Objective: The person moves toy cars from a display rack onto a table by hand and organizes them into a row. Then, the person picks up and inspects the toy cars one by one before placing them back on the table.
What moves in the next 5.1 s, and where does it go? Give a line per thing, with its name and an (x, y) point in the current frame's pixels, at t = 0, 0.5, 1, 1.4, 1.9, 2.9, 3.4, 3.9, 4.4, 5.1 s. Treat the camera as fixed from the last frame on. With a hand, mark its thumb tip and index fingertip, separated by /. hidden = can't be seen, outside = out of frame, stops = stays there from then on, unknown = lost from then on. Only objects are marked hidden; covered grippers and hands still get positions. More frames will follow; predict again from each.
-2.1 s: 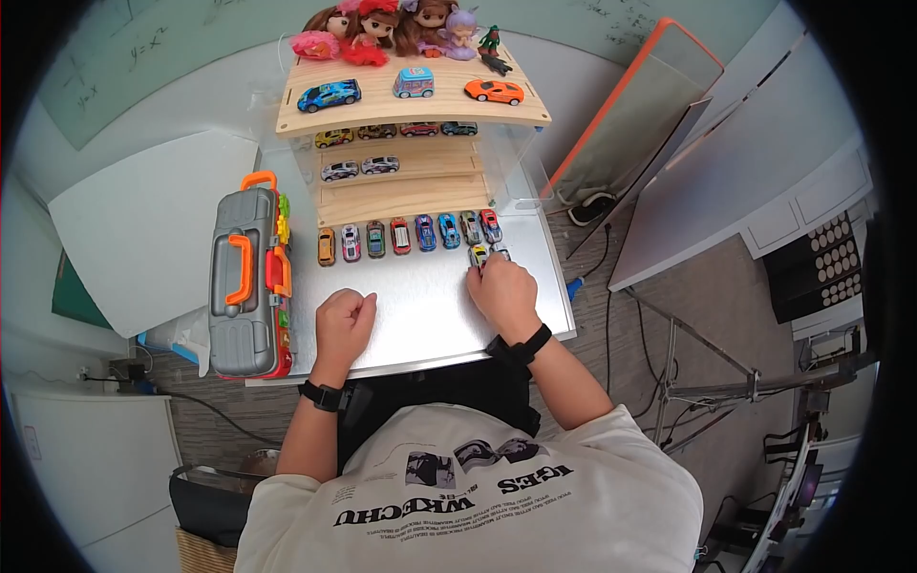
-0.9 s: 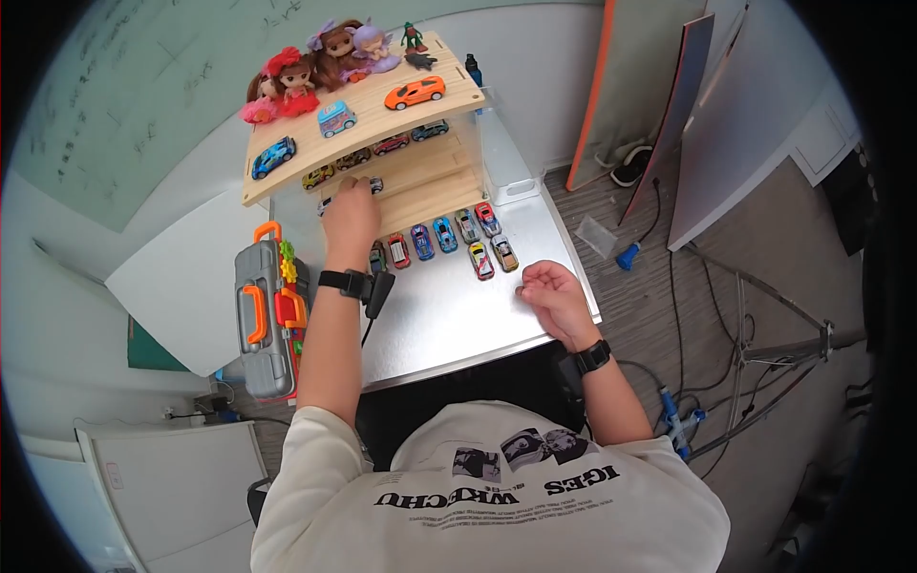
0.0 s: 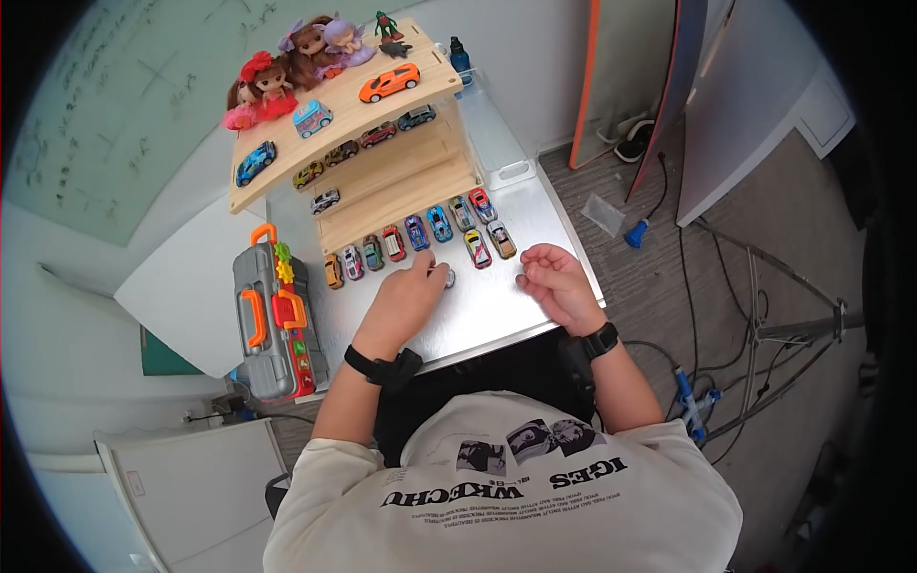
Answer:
silver toy car: (447, 278) (448, 261) stops
white and gray toy car: (325, 201) (325, 201) (325, 201) (325, 201) (325, 201) (403, 259) (429, 269) stops
left hand: (432, 290)/(438, 272) (454, 288)/(458, 269) (460, 281)/(460, 261) (461, 279)/(461, 258) (438, 260)/(431, 239) (405, 267)/(404, 246) (437, 293)/(439, 276) (436, 287)/(439, 269) (436, 286)/(439, 269) (384, 306)/(382, 303)

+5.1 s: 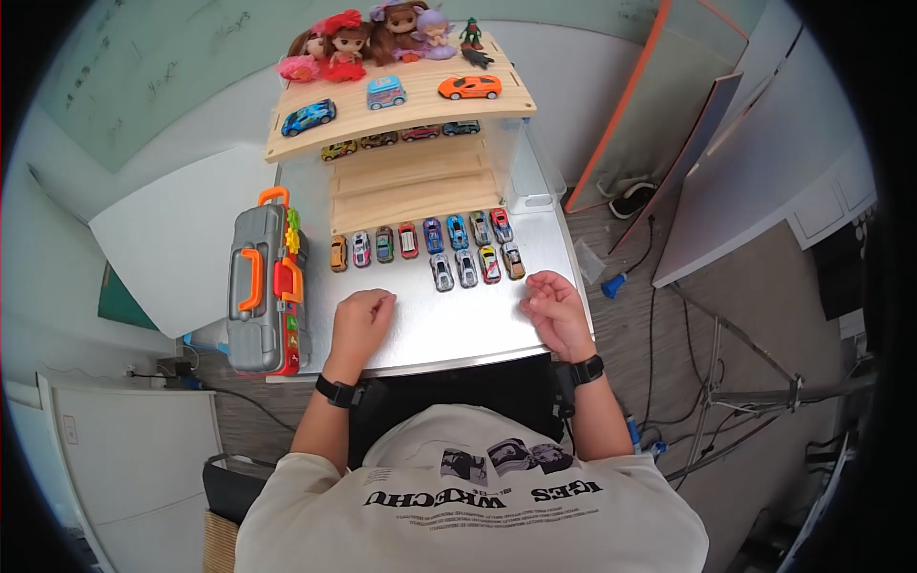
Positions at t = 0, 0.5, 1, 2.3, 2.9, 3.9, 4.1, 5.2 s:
teal toy car: (460, 127) (460, 127) (454, 128) (409, 271) (408, 271) (408, 278) stops
red and white toy car: (420, 133) (420, 133) (420, 133) (420, 133) (420, 133) (418, 135) (390, 181) (377, 277)
left hand: (391, 299)/(388, 296) (375, 296)/(376, 296) (372, 298)/(372, 298) (373, 299)/(373, 299) (373, 299)/(373, 299) (372, 299)/(372, 300) (368, 298)/(368, 299) (358, 293)/(363, 295)
right hand: (531, 302)/(533, 278) (464, 163)/(461, 147) (463, 134)/(465, 126) (415, 298)/(411, 284) (414, 295)/(409, 281) (428, 138)/(429, 123) (391, 185)/(402, 173) (384, 301)/(382, 288)

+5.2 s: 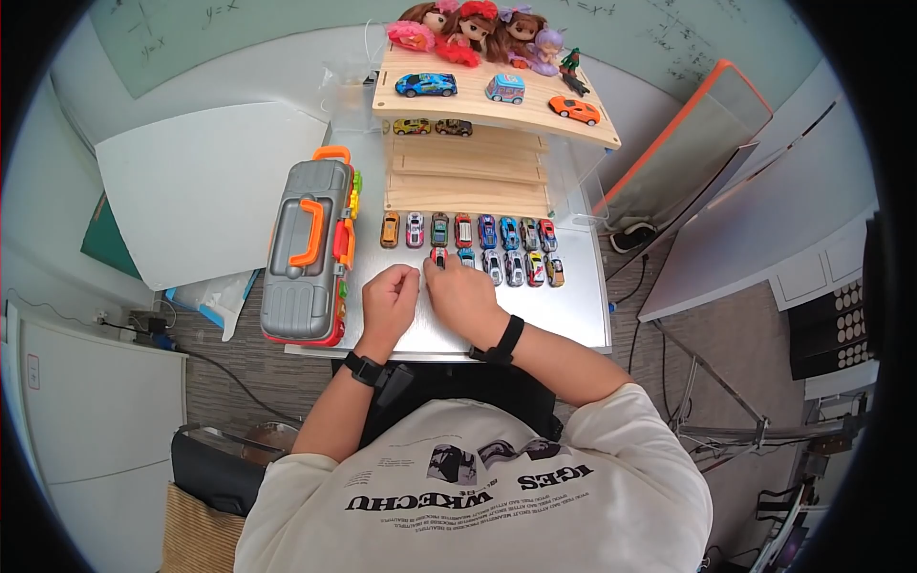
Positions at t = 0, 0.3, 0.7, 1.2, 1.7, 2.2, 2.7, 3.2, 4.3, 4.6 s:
black and yellow toy car: (453, 127) (453, 127) (451, 130) (465, 190) (423, 261) (410, 271) stops
yellow toy car: (411, 126) (411, 126) (411, 126) (411, 126) (411, 126) (411, 126) (411, 126) (406, 126) (387, 270) (385, 253)
left hand: (415, 271)/(417, 275) (415, 271)/(416, 274) (420, 275)/(418, 269) (434, 285)/(427, 272) (410, 287)/(410, 278) (389, 294)/(390, 282) (399, 294)/(396, 276) (403, 294)/(393, 276) (391, 337)/(387, 343) (393, 323)/(384, 317)
right hand: (438, 284)/(438, 271) (458, 186)/(461, 166) (461, 137)/(463, 124) (471, 200)/(480, 193) (429, 276)/(422, 259) (404, 298)/(407, 284) (407, 286)/(408, 266) (422, 133)/(417, 123) (385, 297)/(383, 282) (380, 280)/(383, 257)

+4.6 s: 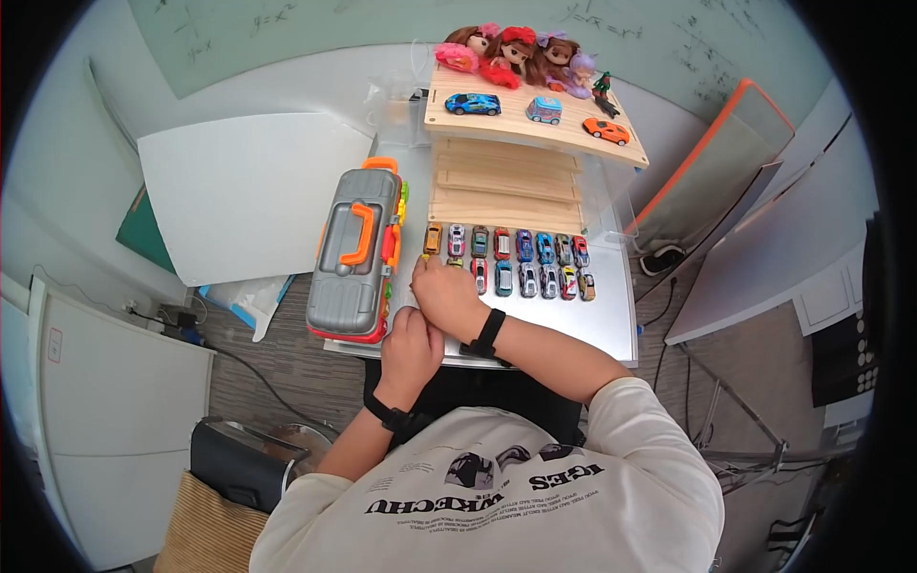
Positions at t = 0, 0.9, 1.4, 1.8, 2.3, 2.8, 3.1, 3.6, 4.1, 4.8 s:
yellow toy car: (427, 261) (435, 268) stops
left hand: (432, 326)/(425, 319) (434, 294)/(430, 274) (436, 289)/(431, 269) (437, 292)/(428, 267) (434, 293)/(425, 270) (434, 294)/(426, 272) (435, 294)/(426, 271) (435, 295)/(428, 272) (436, 293)/(427, 270) (435, 287)/(427, 268)
right hand: (421, 286)/(425, 265) (602, 311)/(597, 311) (591, 313)/(588, 310) (593, 313)/(598, 299) (605, 306)/(608, 296) (599, 306)/(601, 298) (599, 305)/(599, 299) (594, 308)/(595, 303) (593, 310)/(591, 307) (604, 299)/(609, 300)

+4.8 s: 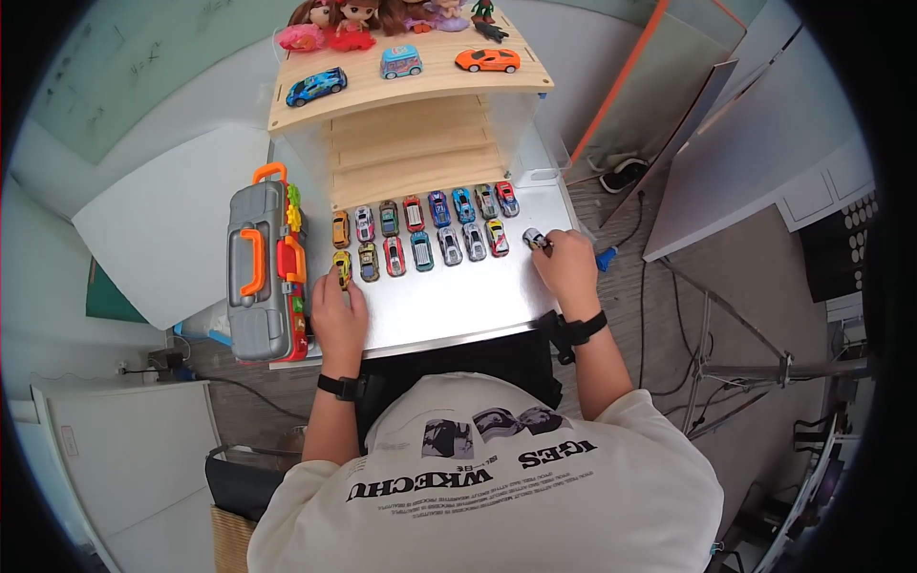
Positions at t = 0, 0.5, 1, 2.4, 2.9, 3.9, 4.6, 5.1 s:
yellow toy car: (342, 268) (343, 271) (342, 272) (415, 311) (513, 281) (530, 274) (531, 282) (510, 283)
tan and silver toy car: (537, 241) (439, 303) (551, 276) (328, 305) (336, 302) (395, 308) (386, 312) (410, 306)
left hand: (349, 283)/(335, 266) (347, 285)/(332, 266) (344, 286)/(329, 268) (388, 330)/(394, 325) (342, 319)/(326, 293) (393, 322)/(386, 302) (377, 327)/(372, 309) (399, 320)/(392, 309)
right hand: (542, 248)/(549, 248) (454, 308)/(449, 295) (562, 285)/(560, 265) (430, 315)/(422, 309) (526, 287)/(520, 275) (542, 281)/(537, 266) (543, 288)/(539, 274) (524, 290)/(516, 275)

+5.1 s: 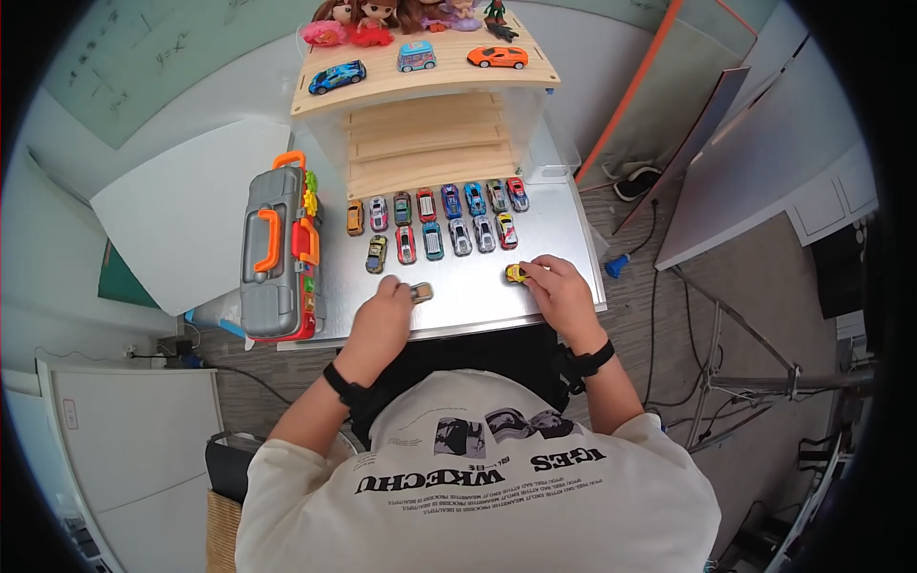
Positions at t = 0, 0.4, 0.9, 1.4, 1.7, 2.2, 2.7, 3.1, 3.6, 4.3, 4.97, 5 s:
yellow toy car: (517, 274) (509, 277) (505, 283) (514, 281) (512, 281) (466, 291) (540, 276) (522, 273) (466, 284) (431, 304) (442, 299) (442, 299)
tan and silver toy car: (418, 292) (430, 291) (465, 289) (491, 286) (490, 286) (431, 295) (431, 296) (392, 298) (409, 293) (415, 291) (429, 282) (429, 282)
yellow, white and red toy car: (506, 231) (506, 231) (506, 231) (506, 231) (506, 231) (506, 231) (506, 231) (506, 231) (506, 231) (506, 231) (523, 244) (523, 246)
left hand: (407, 306)/(401, 295) (412, 303)/(416, 296) (455, 304)/(452, 291) (479, 300)/(478, 286) (487, 302)/(485, 282) (432, 309)/(429, 290) (429, 309)/(428, 290) (390, 312)/(387, 293) (413, 307)/(407, 281) (422, 302)/(414, 276) (434, 297)/(425, 273) (434, 297)/(427, 273)
right hand: (531, 281)/(524, 265) (522, 285)/(516, 270) (518, 292)/(514, 277) (526, 289)/(521, 276) (521, 290)/(519, 275) (480, 299)/(471, 284) (548, 286)/(546, 271) (532, 281)/(530, 266) (475, 292)/(473, 277) (440, 312)/(437, 295) (530, 251)/(534, 243) (531, 254)/(535, 244)

